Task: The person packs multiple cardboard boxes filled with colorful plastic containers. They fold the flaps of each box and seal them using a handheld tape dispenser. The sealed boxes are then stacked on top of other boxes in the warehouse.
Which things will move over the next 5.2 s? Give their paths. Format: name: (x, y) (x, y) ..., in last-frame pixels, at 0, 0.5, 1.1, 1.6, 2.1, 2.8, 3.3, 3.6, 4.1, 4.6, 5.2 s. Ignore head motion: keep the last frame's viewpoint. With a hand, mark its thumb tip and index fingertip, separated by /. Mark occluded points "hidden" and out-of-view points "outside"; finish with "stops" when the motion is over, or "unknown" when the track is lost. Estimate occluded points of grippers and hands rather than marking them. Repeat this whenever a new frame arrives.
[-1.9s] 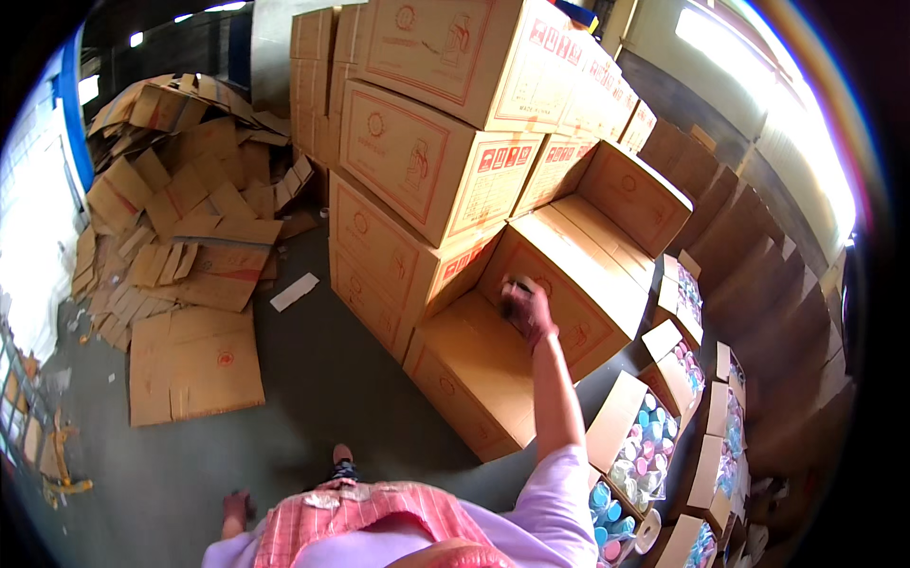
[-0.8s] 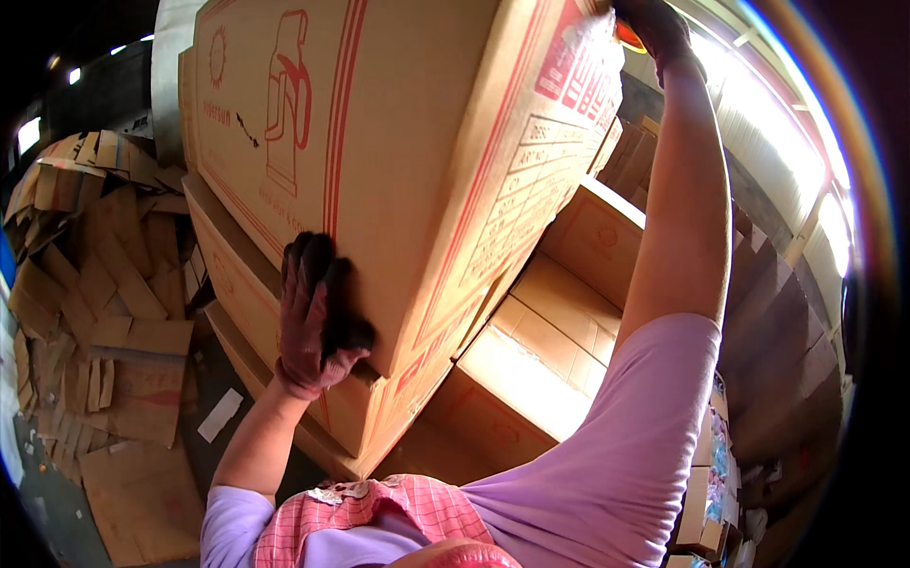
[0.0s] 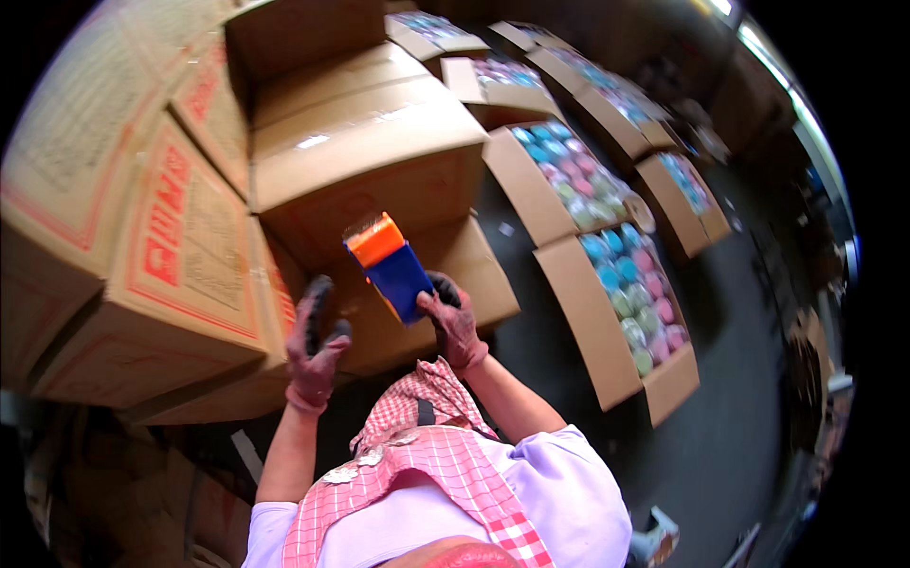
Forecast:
blue and orange tape dispenser: (388, 266) (571, 390) (613, 402) (632, 454) (673, 389) (680, 347) (660, 391) (634, 422) (611, 437) (606, 437) (620, 393)
cardboard box of colorful containers: (626, 310) (626, 310) (623, 312) (598, 335) (592, 315) (578, 310) (619, 350) (623, 377) (617, 386) (611, 403) (591, 383)
left hand: (338, 333)/(322, 293) (543, 397)/(549, 390) (597, 396)/(598, 394) (633, 450)/(630, 448) (674, 389)/(666, 386) (676, 354)/(671, 349) (660, 391)/(651, 389) (637, 421)/(628, 422) (615, 434)/(610, 435) (612, 434)/(605, 436) (625, 398)/(620, 395)
right hand: (419, 294)/(417, 280) (576, 417)/(581, 399) (691, 392)/(689, 395) (702, 371)/(704, 373) (688, 325)/(686, 330) (674, 300)/(678, 302) (677, 391)/(676, 395) (710, 366)/(708, 373) (710, 337)/(703, 340) (706, 353)/(704, 357) (672, 332)/(673, 338)

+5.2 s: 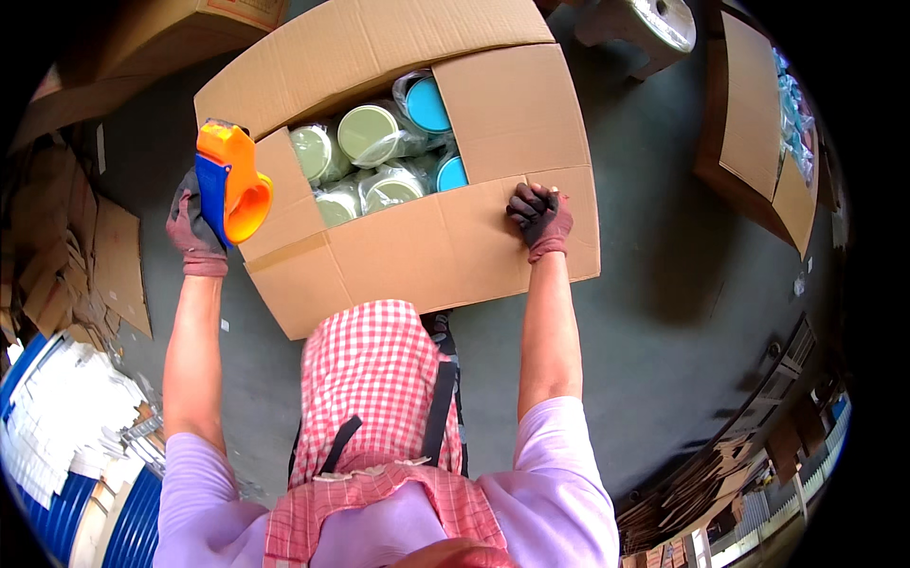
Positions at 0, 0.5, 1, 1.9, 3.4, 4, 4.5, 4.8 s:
blue and orange tape dispenser: (232, 182) (197, 181) (323, 185) (394, 234) (185, 314) (267, 261) (234, 344) (271, 272)
cardboard box of colorful containers: (412, 170) (428, 170) (475, 220) (428, 208) (413, 210) (426, 210) (413, 206) (368, 192)
left hand: (188, 195)/(195, 184) (186, 177)/(190, 176) (279, 177)/(293, 172) (365, 232)/(371, 222) (186, 329)/(169, 306) (277, 270)/(271, 271) (225, 334)/(228, 345) (252, 280)/(259, 280)
right hand: (549, 183)/(537, 194) (614, 205)/(598, 206) (620, 216)/(605, 219) (460, 209)/(445, 220) (550, 175)/(548, 164) (380, 212)/(381, 216) (426, 179)/(429, 186) (617, 205)/(608, 209)

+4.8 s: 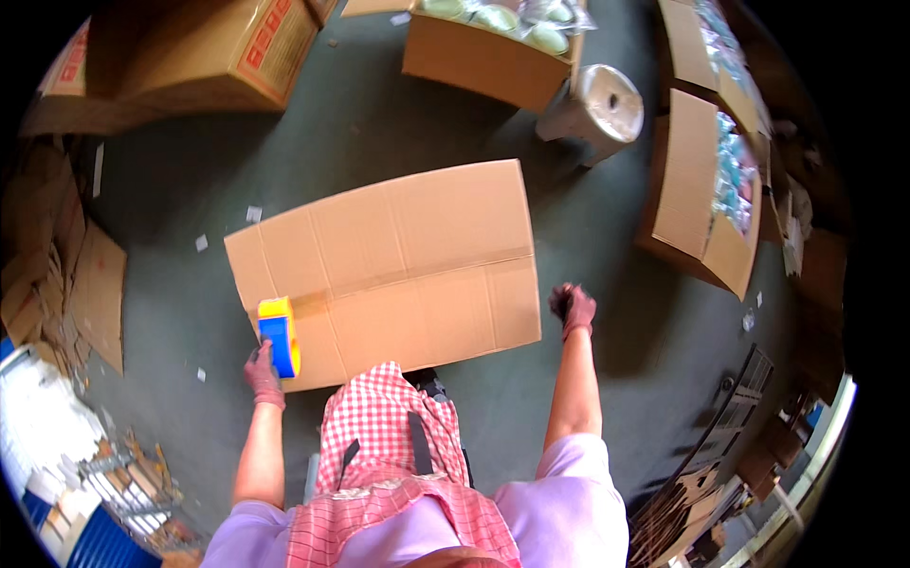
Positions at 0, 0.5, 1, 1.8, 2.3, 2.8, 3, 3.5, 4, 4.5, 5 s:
blue and orange tape dispenser: (279, 337) (340, 287) (442, 260) (426, 192) (475, 2) (490, 18) (470, 22) (361, 28) (341, 26) (345, 16) outside
cardboard box of colorful containers: (491, 45) (491, 45) (491, 45) outside outside outside outside (451, 17) (470, 12) (452, 36) (448, 6)
left hand: (262, 342)/(266, 342) (352, 292)/(348, 287) (446, 266)/(442, 268) (424, 195)/(417, 201) (498, 16)/(479, 16) (508, 31)/(483, 25) (487, 34)/(464, 26) (381, 39)/(367, 40) (364, 33)/(344, 35) (367, 23)/(351, 28) outside
right hand: (567, 282)/(559, 286) (550, 300)/(542, 303) (641, 238)/(633, 242) (528, 98)/(526, 103) (577, 36)/(575, 39) (549, 37)/(556, 51) (550, 37)/(557, 58) (521, 64)/(524, 77) (619, 18)/(608, 15) (602, 48)/(599, 53) outside

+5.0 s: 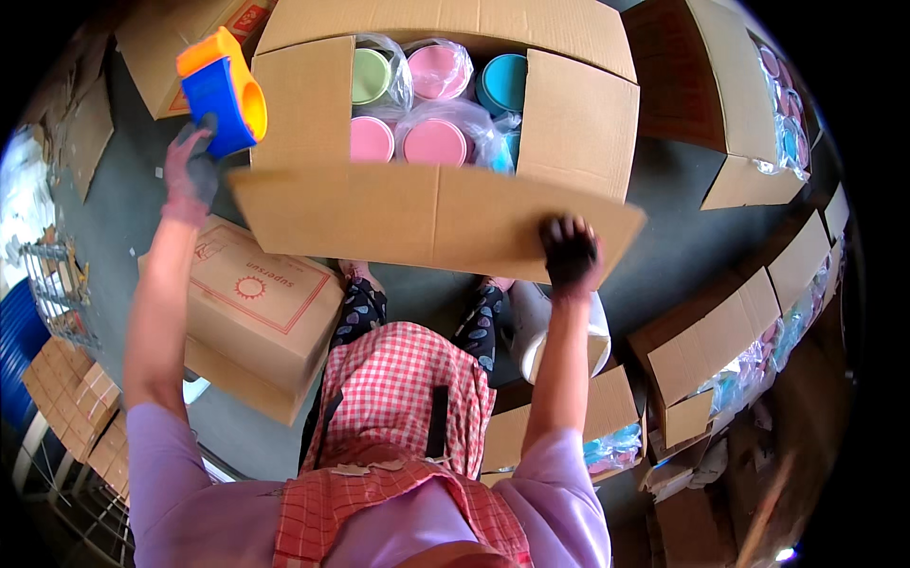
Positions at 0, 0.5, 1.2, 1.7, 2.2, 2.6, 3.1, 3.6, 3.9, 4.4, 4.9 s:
blue and orange tape dispenser: (222, 94) (304, 201) (255, 217) (383, 163) (429, 178) (535, 188) (510, 202) (203, 209) (273, 182) (232, 212) (589, 88)
cardboard box of colorful containers: (438, 135) (436, 140) (405, 188) (406, 182) (406, 182) (406, 182) (406, 182) (462, 197) (464, 198) (417, 202) (359, 177)
left hand: (209, 127)/(209, 119) (315, 236)/(305, 216) (254, 237)/(254, 228) (356, 171)/(351, 166) (404, 182)/(399, 155) (526, 195)/(512, 164) (497, 213)/(478, 178) (191, 226)/(179, 209) (293, 198)/(280, 192) (207, 223)/(216, 217) (564, 79)/(557, 81)
right hand: (592, 228)/(582, 240) (608, 158)/(598, 162) (535, 170)/(536, 132) (511, 152)/(511, 139) (486, 167)/(477, 172) (574, 196)/(568, 200) (587, 232)/(584, 232) (475, 183)/(467, 178) (452, 167)/(445, 168) (336, 192)/(337, 192) (655, 266)/(653, 267)

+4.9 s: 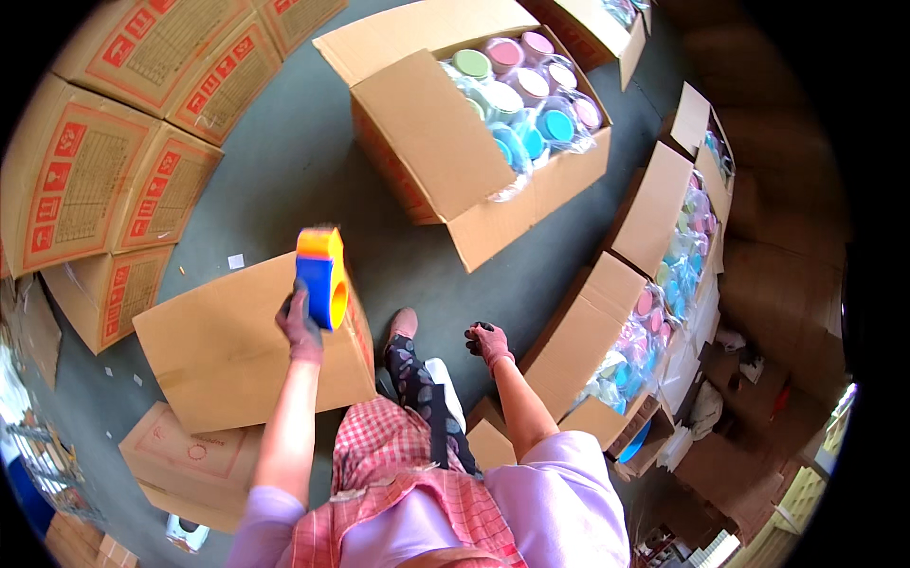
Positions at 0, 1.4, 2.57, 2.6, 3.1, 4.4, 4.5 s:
blue and orange tape dispenser: (321, 278) (433, 171) (283, 69) (269, 57) (485, 76) (612, 87) (610, 84)
cardboard box of colorful containers: (476, 128) (518, 114) (535, 66) (532, 66) (579, 98) (588, 75) (588, 75)
left hand: (300, 289)/(303, 285) (431, 169)/(414, 174) (280, 61)/(276, 68) (275, 54)/(273, 61) (458, 67)/(462, 70) (607, 88)/(593, 79) (610, 86)/(595, 78)
right hand: (472, 328)/(471, 329) (609, 123)/(606, 116) (592, 110)/(591, 114) (596, 111)/(594, 115) (603, 123)/(599, 127) (657, 79)/(652, 80) (640, 77)/(637, 80)

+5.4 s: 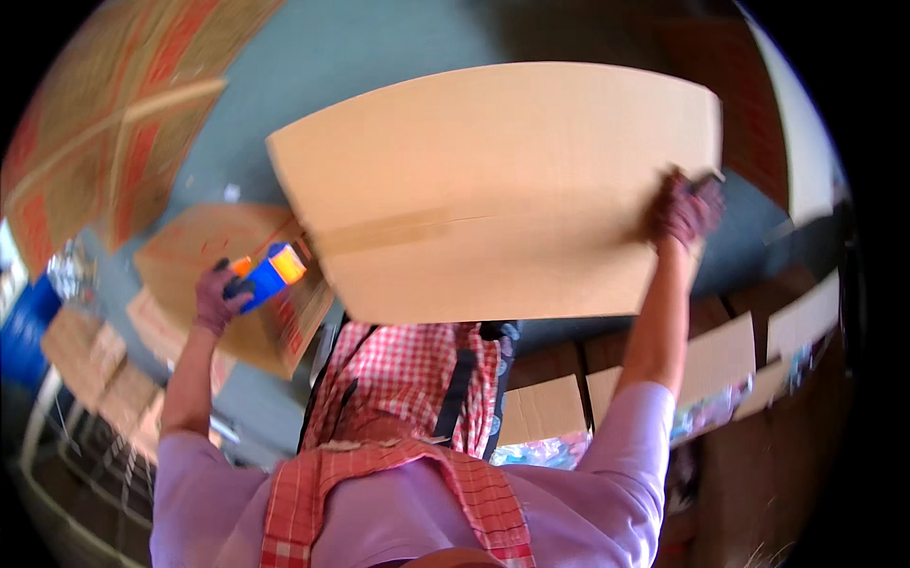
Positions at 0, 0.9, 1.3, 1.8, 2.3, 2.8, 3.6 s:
blue and orange tape dispenser: (267, 275) (271, 258) (238, 257) (456, 114) hidden (768, 61) hidden
cardboard box of colorful containers: (498, 199) (486, 197) (423, 163) (400, 174) stops
cardboard box of colorful containers: (761, 121) (761, 121) (761, 121) (761, 121) (719, 30) (708, 52) (725, 78)
left hand: (252, 298)/(242, 271) (272, 234)/(267, 238) (213, 270)/(228, 261) (392, 138)/(398, 133) unknown
right hand: (676, 171)/(714, 176) (665, 168)/(717, 172) (618, 138)/(661, 128) (748, 224)/(740, 224) (792, 147)/(774, 147) (795, 163)/(775, 171) (761, 165)/(741, 163)

